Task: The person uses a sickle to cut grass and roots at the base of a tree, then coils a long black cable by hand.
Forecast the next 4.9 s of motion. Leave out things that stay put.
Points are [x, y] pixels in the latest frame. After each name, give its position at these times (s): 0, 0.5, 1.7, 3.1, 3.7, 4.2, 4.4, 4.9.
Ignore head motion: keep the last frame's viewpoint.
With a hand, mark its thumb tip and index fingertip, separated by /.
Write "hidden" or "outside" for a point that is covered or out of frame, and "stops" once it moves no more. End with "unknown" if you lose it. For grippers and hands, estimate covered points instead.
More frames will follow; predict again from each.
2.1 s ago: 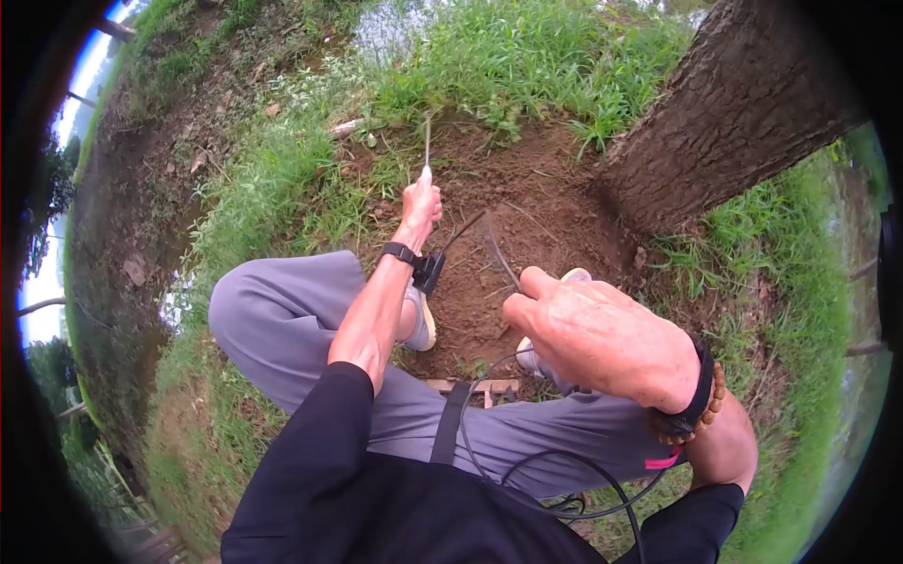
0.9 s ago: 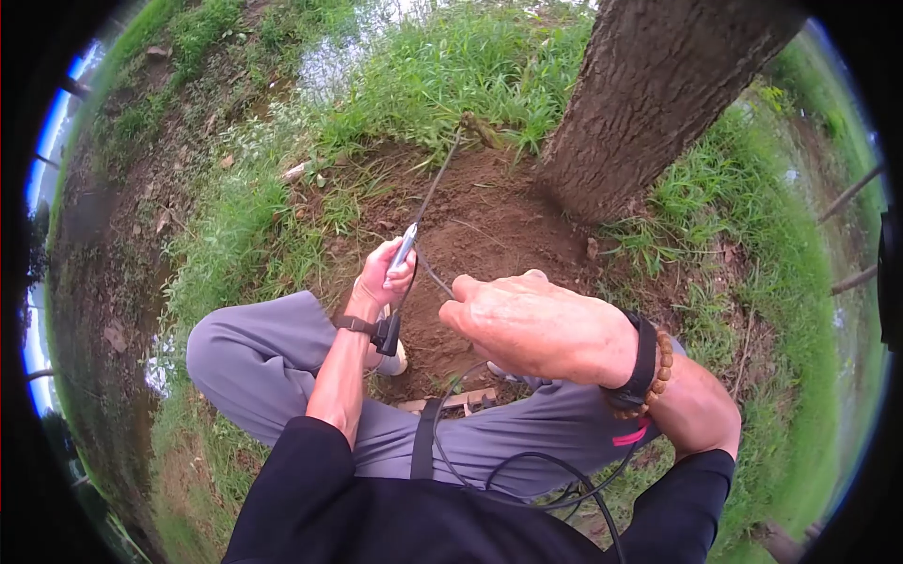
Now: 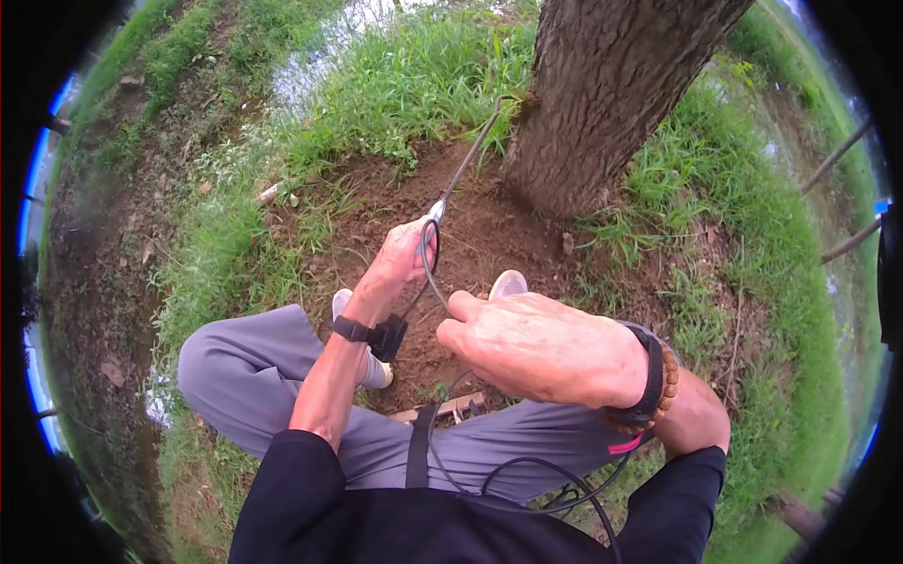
white-handled sickle: [451, 186] [454, 193] [451, 195] [444, 225] [340, 230] [388, 217] [400, 225] [394, 195]
long black cable: [443, 302] [411, 298] [440, 306] [446, 320] [431, 328] [416, 308] [411, 313] [410, 292]
left hand: [425, 221]/[431, 249] [438, 226]/[441, 253] [419, 227]/[432, 259] [421, 238]/[427, 259] [336, 246]/[351, 265] [386, 243]/[383, 259] [402, 250]/[394, 260] [392, 215]/[388, 225]
right hand: [492, 364]/[478, 346] [447, 350]/[446, 338] [485, 362]/[471, 348] [486, 371]/[476, 355] [476, 375]/[465, 360] [461, 360]/[447, 341] [460, 358]/[441, 341] [456, 343]/[436, 325]

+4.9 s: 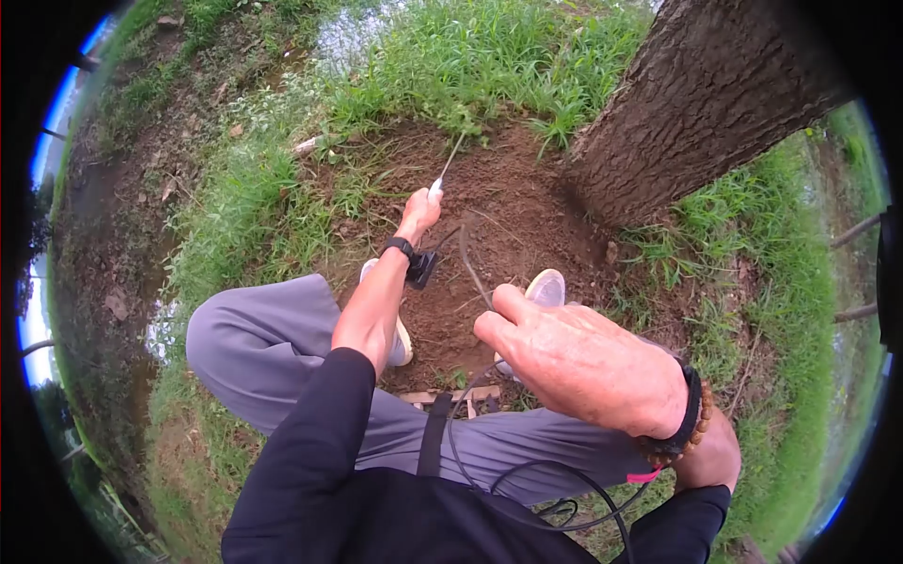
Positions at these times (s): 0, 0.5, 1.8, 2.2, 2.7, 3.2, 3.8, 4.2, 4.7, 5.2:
white-handled sickle: [444, 169] [444, 197] [491, 152] [451, 202] [439, 186] [473, 169] [451, 202] [433, 174] [437, 165] [445, 197]
long black cable: [487, 299] [492, 327] [495, 322] [490, 332] [493, 317] [489, 319] [492, 325] [493, 319] [495, 328] [501, 339]
left hand: [440, 190]/[433, 199] [439, 229]/[431, 241] [476, 186]/[469, 198] [442, 231]/[435, 244] [435, 210]/[428, 221] [454, 193]/[445, 202] [439, 228]/[431, 240] [428, 197]/[421, 207] [426, 201]/[427, 218] [439, 226]/[433, 240]
right hand: [526, 361]/[511, 341] [538, 383]/[522, 362] [543, 380]/[527, 362] [539, 385]/[521, 367] [538, 374]/[522, 356] [533, 375]/[520, 357] [535, 382]/[523, 364] [538, 377]/[524, 357] [544, 385]/[527, 366] [548, 392]/[536, 371]

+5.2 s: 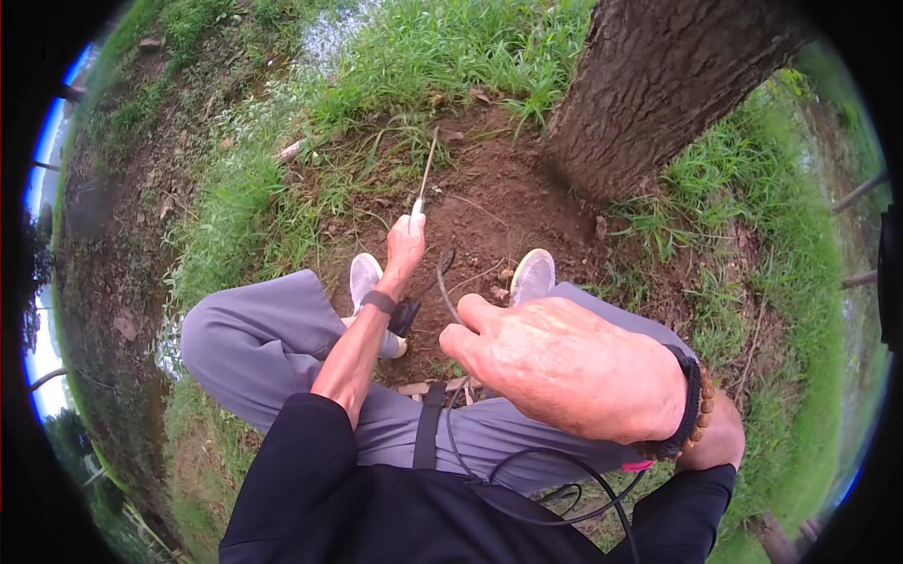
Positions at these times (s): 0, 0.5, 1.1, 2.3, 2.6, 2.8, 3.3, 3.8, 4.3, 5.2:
white-handled sickle: [423, 185] [499, 147] [472, 158] [488, 127] [481, 167] [469, 159] [477, 174] [483, 127] [481, 167] [475, 157]
long black cable: [454, 314] [467, 289] [461, 303] [453, 293] [456, 302] [458, 299] [456, 302] [461, 293] stops
left hand: [419, 214]/[416, 229] [498, 179]/[484, 180] [464, 189]/[453, 196] [487, 162]/[475, 167] [474, 202]/[462, 206] [463, 189]/[453, 198] [471, 206]/[460, 212] [489, 149]/[478, 157] [473, 200]/[462, 206] [473, 188]/[464, 195]

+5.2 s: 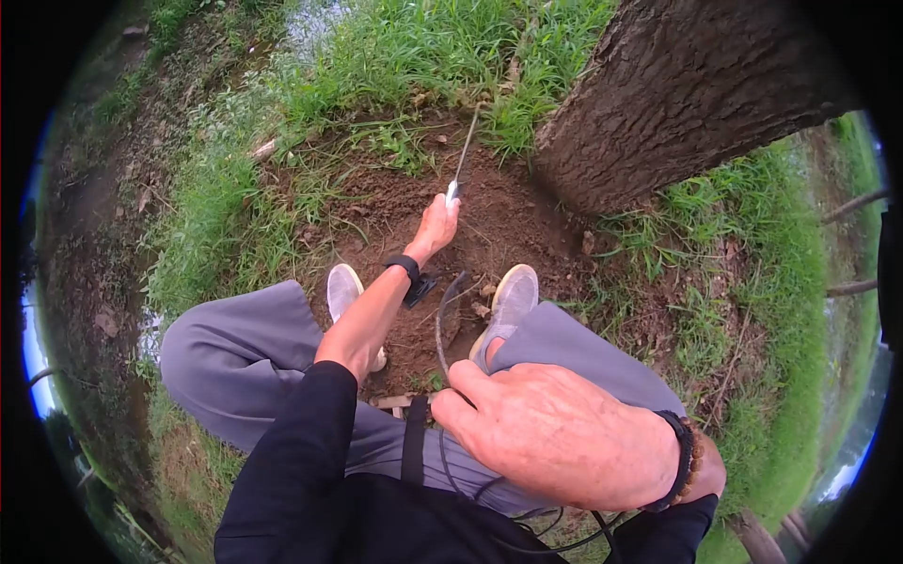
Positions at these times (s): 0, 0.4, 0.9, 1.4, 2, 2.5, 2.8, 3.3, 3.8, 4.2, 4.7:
white-handled sickle: [460, 165] [442, 151] [458, 146] [433, 154] [455, 164] [466, 118] [473, 141] [439, 186] [465, 152] [442, 193] [467, 145]
left hand: [457, 199]/[447, 205] [435, 187]/[426, 197] [458, 178]/[447, 183] [429, 193]/[421, 201] [451, 199]/[441, 206] [460, 150]/[460, 163] [469, 167]/[461, 178] [432, 215]/[427, 229] [465, 177]/[458, 188] [438, 226]/[432, 238] [468, 173]/[457, 179]

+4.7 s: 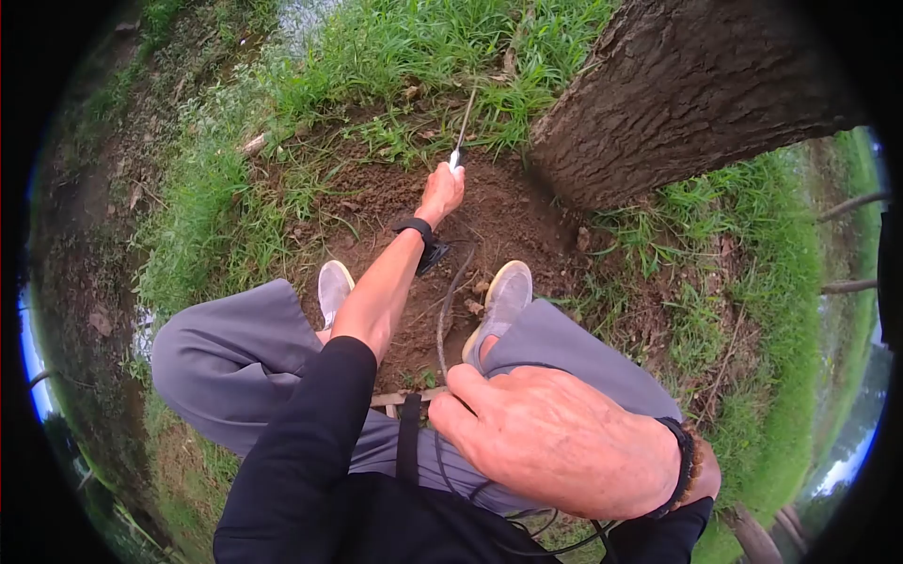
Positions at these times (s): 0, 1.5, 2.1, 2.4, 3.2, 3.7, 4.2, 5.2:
white-handled sickle: [460, 138] [471, 117] [482, 127] [471, 154] [471, 134] [431, 176] [462, 137] [436, 156]
long black cable: [442, 362] [443, 363] [443, 368] [446, 372] [447, 366] [442, 382] [446, 366] [445, 379]
left hand: [461, 168]/[449, 173] [473, 141]/[461, 151] [482, 155]/[477, 170] [467, 193]/[452, 196] [467, 153]/[459, 161] [424, 200]/[414, 207] [460, 159]/[448, 166] [429, 183]/[420, 193]
right hand: [486, 437]/[477, 421] [484, 437]/[476, 419] [487, 438]/[483, 423] [493, 441]/[479, 423] [490, 441]/[486, 424] [488, 448]/[489, 436] [490, 440]/[482, 423] [492, 446]/[485, 432]

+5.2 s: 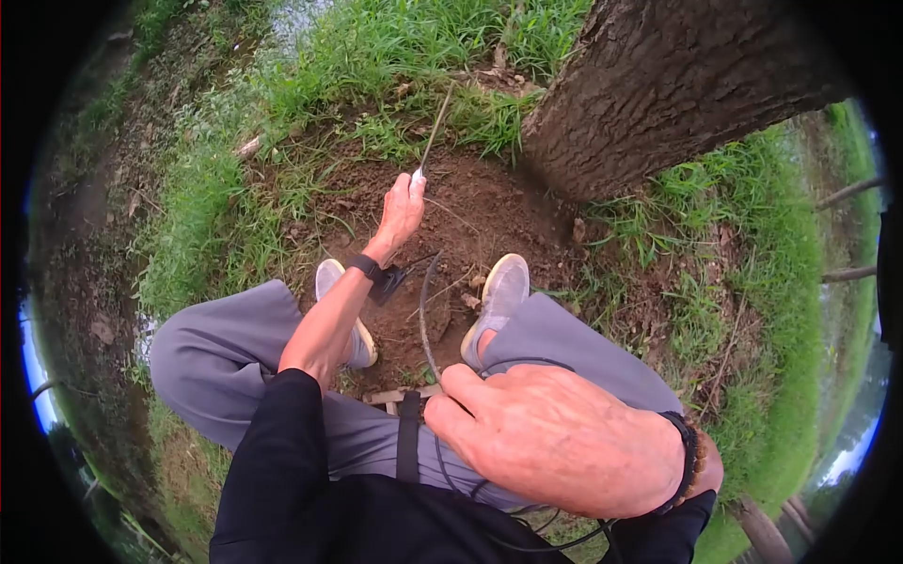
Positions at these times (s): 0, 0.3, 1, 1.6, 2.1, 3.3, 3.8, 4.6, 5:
white-handled sickle: [427, 151] [465, 139] [445, 132] [456, 153] [399, 127] [341, 192] [409, 202] [470, 174] [477, 178]
long black cable: [433, 368] [434, 359] [429, 367] [426, 366] [431, 376] [410, 400] [432, 406] [424, 402] [449, 395]
left hand: [422, 179]/[414, 188] [463, 162]/[454, 171] [440, 151]/[429, 164] [449, 175]/[436, 178] [389, 152]/[377, 159] [325, 210]/[350, 232] [379, 225]/[402, 259] [451, 191]/[457, 228] [457, 201]/[465, 233]
right hand: [483, 437]/[475, 421] [479, 432]/[472, 416] [480, 438]/[470, 421] [480, 437]/[467, 420] [485, 443]/[475, 427] [473, 453]/[460, 441] [496, 459]/[456, 438] [488, 467]/[457, 451] [506, 458]/[485, 442]

